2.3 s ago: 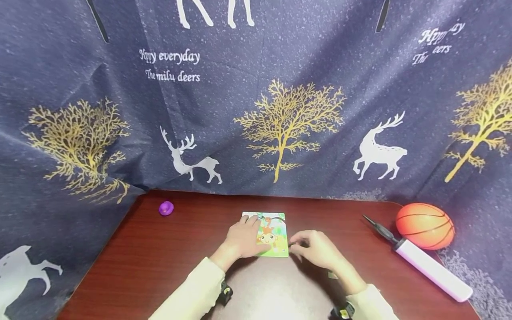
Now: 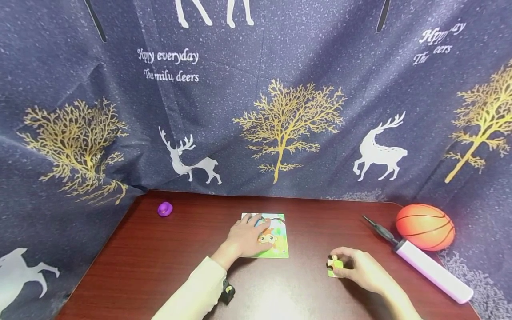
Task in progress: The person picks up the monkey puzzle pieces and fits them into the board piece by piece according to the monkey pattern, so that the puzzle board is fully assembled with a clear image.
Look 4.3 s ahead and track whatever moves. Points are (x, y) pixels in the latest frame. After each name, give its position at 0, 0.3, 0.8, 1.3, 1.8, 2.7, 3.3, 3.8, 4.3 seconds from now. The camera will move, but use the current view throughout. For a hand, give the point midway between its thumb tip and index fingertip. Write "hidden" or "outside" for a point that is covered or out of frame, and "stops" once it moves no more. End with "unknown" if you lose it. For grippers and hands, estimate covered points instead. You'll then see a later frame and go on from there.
yellow-green jigsaw puzzle piece: (335, 268) (335, 268) (332, 264) (319, 257) (301, 245) (279, 246) stops
right hand: (330, 265) (332, 264) (333, 261) (323, 255) (304, 242) (280, 243) stops

